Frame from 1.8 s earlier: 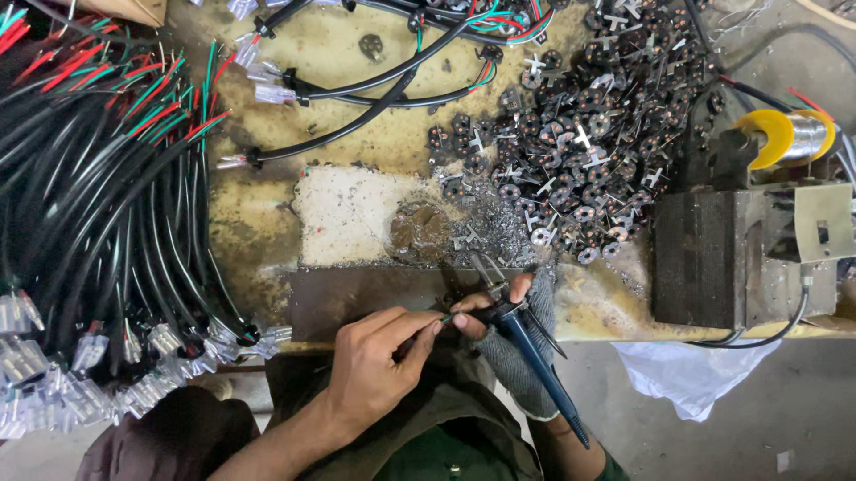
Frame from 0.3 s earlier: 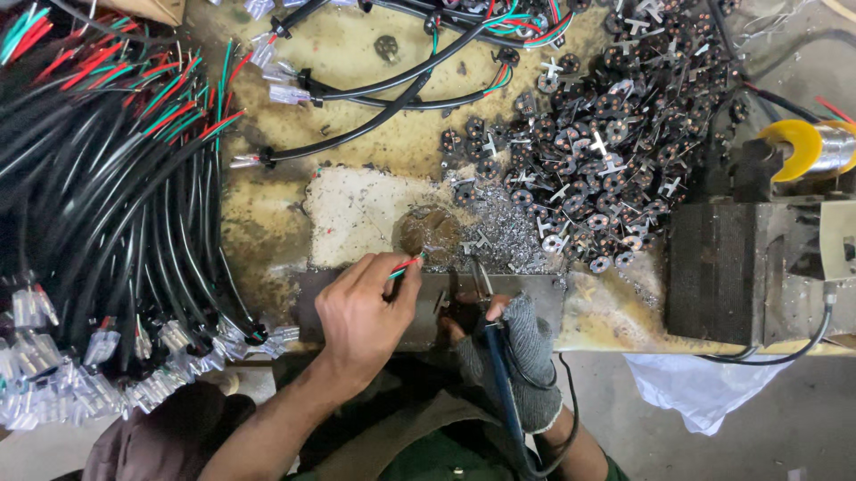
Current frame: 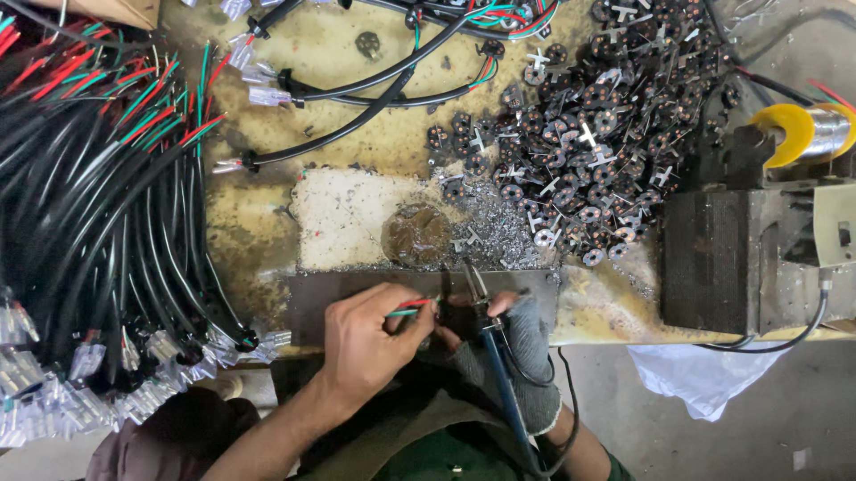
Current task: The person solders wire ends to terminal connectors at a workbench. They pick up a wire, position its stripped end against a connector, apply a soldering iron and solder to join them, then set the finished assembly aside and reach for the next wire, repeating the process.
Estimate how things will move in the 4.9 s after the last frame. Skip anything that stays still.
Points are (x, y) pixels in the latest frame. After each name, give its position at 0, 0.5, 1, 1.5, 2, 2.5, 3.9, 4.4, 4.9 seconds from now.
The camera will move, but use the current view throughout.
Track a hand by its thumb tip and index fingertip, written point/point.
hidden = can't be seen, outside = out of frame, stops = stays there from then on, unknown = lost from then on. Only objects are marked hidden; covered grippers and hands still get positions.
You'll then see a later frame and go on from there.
soldering iron with blue handle: (500, 367) (539, 397) (543, 396) (555, 394) (549, 402) (535, 406) (537, 410) (551, 389) (552, 407)
black cable with red and green wires: (404, 310) (420, 319) (424, 314) stops
left hand: (430, 306)/(415, 303) (438, 320)/(430, 311) (443, 314)/(429, 309) stops
right hand: (443, 338)/(487, 310) (493, 337)/(498, 336) (507, 335)/(516, 331) (504, 329)/(507, 342) (489, 347)/(502, 340) (493, 359)/(507, 346) (497, 347)/(507, 344) (506, 342)/(519, 335) (505, 347)/(513, 339)

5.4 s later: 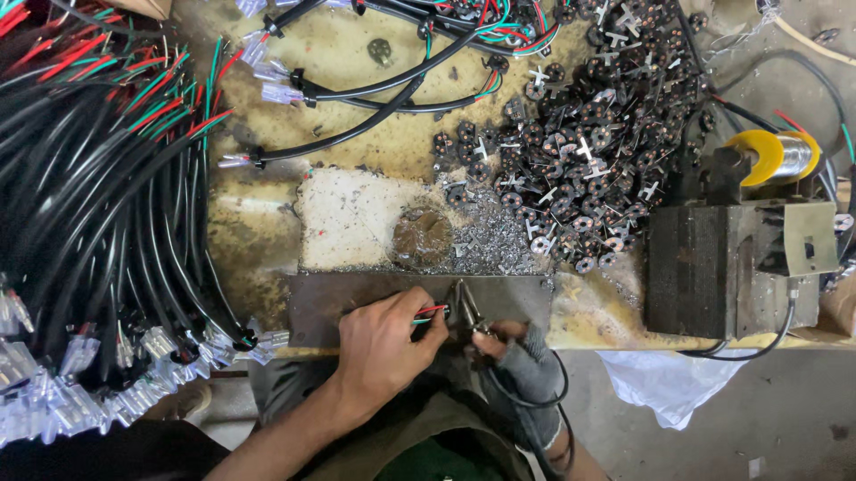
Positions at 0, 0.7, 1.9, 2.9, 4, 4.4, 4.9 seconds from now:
soldering iron with blue handle: (511, 394) (492, 408) (503, 366) (491, 365) (478, 375) (481, 375) (497, 382)
black cable with red and green wires: (423, 315) (424, 317) (421, 316) (393, 309) (398, 351) (417, 325) (411, 332)
round black terminal connector: (443, 310) (443, 310) hidden (431, 297) (426, 311) stops
left hand: (443, 314)/(425, 313) (443, 315)/(425, 314) (437, 321)/(420, 313) (407, 287)/(401, 293) (427, 344)/(424, 340) (416, 332)/(413, 319) (425, 326)/(414, 325)
right hand: (476, 359)/(483, 341) (464, 364)/(456, 348) (446, 311)/(481, 305) (441, 307)/(483, 302) (444, 341)/(459, 320) (452, 326)/(451, 326) (453, 343)/(478, 324)

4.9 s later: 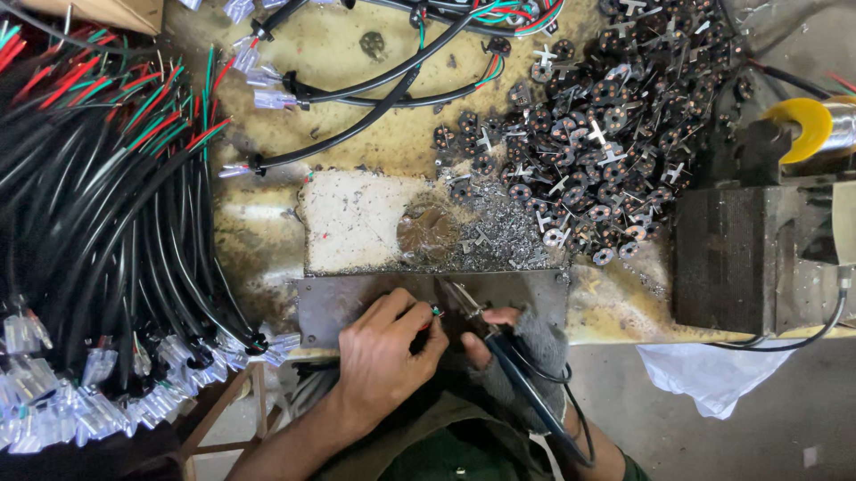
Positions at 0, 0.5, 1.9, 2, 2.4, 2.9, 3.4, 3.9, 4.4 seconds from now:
soldering iron with blue handle: (515, 377) (522, 417) (539, 415) (555, 393) (551, 392) (531, 367) (525, 258) (519, 368) (549, 331)
black cable with red and green wires: (424, 329) (433, 321) (440, 313) stops
right hand: (469, 337)/(493, 318) (485, 359)/(494, 354) (499, 355)/(508, 349) (496, 346)/(496, 350) (497, 359)/(507, 344) (486, 338)/(515, 316) (512, 200)/(509, 213) (520, 302)/(510, 279) (532, 274)/(532, 258)

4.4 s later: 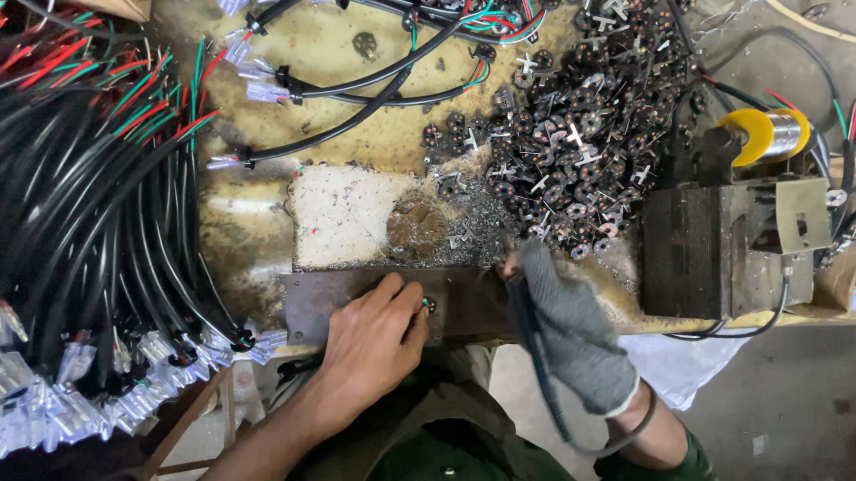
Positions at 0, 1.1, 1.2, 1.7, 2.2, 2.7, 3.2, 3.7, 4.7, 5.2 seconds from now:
soldering iron with blue handle: (528, 327) (544, 354) (530, 354) (504, 346) (492, 344) (491, 345) (488, 345) (526, 352) (509, 366) (518, 414)
black cable with red and green wires: (424, 306) (426, 307) (426, 306) (426, 305) (338, 308) hidden hidden hidden hidden hidden
black cable with red and green wires: hidden hidden hidden hidden hidden hidden outside (283, 363) (291, 370) (300, 373)
round black terminal connector: (428, 306) (431, 307) (431, 306) (432, 303) (418, 284) hidden hidden hidden hidden hidden
round black terminal connector: hidden (492, 289) (477, 304) (453, 288) (445, 292) stops
left hand: (423, 314)/(411, 307) (427, 316)/(412, 315) (426, 316)/(413, 314) (425, 319)/(413, 314) (305, 330)/(291, 315) (310, 225)/(299, 197) (386, 17)/outside (420, 353)/(442, 321) (426, 334)/(420, 328) (419, 337)/(407, 333)
right hand: (512, 273)/(511, 258) (518, 304)/(543, 292) (470, 318)/(521, 299) (443, 309)/(483, 292) (432, 313)/(475, 295) (434, 306)/(478, 287) (437, 294)/(477, 285) (463, 337)/(509, 302) (445, 343)/(491, 307) (472, 359)/(480, 352)

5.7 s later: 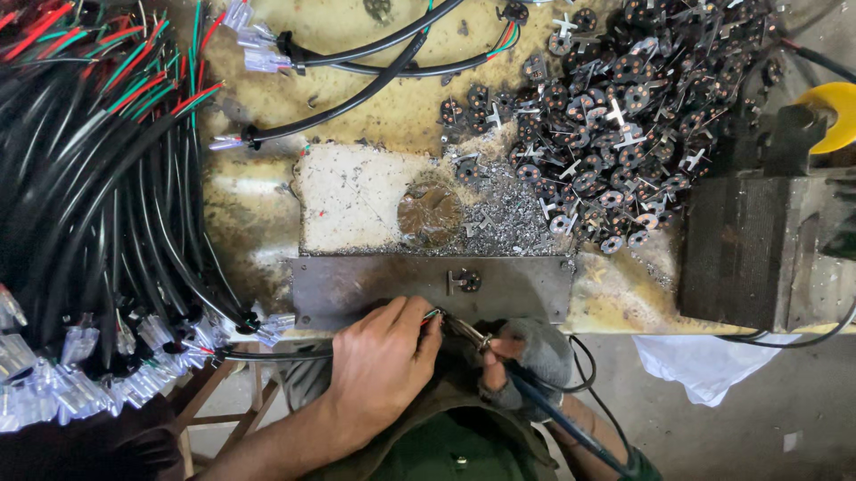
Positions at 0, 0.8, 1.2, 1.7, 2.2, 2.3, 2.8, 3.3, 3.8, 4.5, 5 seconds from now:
soldering iron with blue handle: (538, 398) (529, 351) (521, 358) (519, 350) (511, 355) (510, 356) (528, 345) (536, 360) (521, 353) (554, 335) (530, 356)
black cable with red and green wires: (318, 354) (318, 353) (320, 353) (322, 352) (359, 356) (356, 362) (321, 109) (359, 48) stops
black cable with red and green wires: hidden hidden hidden hidden hidden hidden hidden hidden (412, 309) (415, 326) (405, 308)
round black terminal connector: (465, 281) (479, 290) hidden hidden hidden hidden hidden (442, 298) stops
left hand: (437, 321)/(420, 326) (437, 319)/(419, 324) (439, 318)/(419, 323) (437, 318)/(419, 323) (387, 363)/(361, 337) (362, 390)/(346, 360) (279, 227)/(297, 149) (162, 271)/(131, 217) (370, 350)/(386, 310) (450, 317)/(448, 310) (435, 290)/(431, 280)
right hand: (497, 348)/(506, 333) (474, 308)/(513, 288) (464, 311)/(503, 299) (460, 313)/(498, 294) (454, 310)/(495, 296) (454, 311)/(495, 297) (480, 287)/(518, 283) (489, 306)/(528, 280) (460, 309)/(501, 294) (468, 299)/(504, 289) (450, 304)/(478, 301)

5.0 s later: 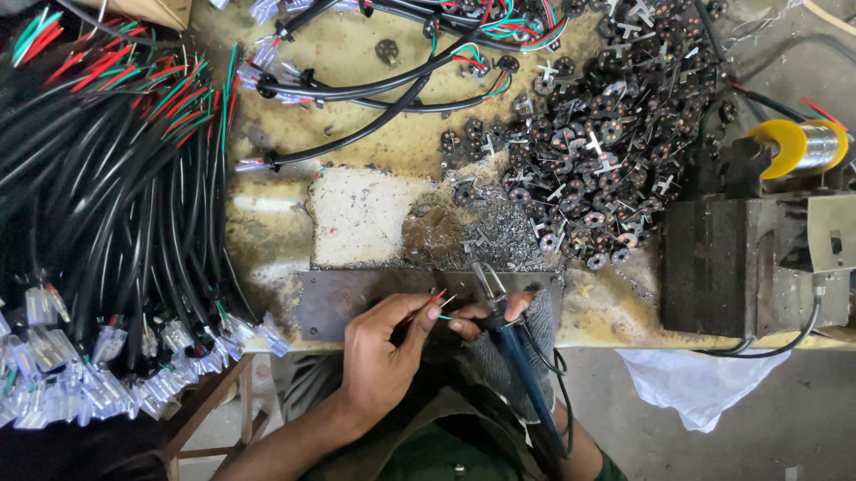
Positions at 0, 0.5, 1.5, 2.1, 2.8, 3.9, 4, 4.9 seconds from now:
soldering iron with blue handle: (524, 374) (526, 372) (492, 375) (542, 402) (522, 423) (531, 423) (515, 429) (535, 410)
black cable with red and green wires: (405, 325) (412, 329) (412, 272) (419, 327) (426, 323) stops
left hand: (434, 307)/(430, 298) (448, 323)/(442, 323) (419, 269)/(412, 268) (442, 321)/(430, 317) stops
right hand: (447, 324)/(473, 320) (459, 323)/(502, 311) (438, 335)/(470, 315) (499, 344)/(503, 341) (490, 357)/(490, 365) (500, 370)/(503, 391) (495, 371)/(498, 386) (500, 367)/(508, 359)

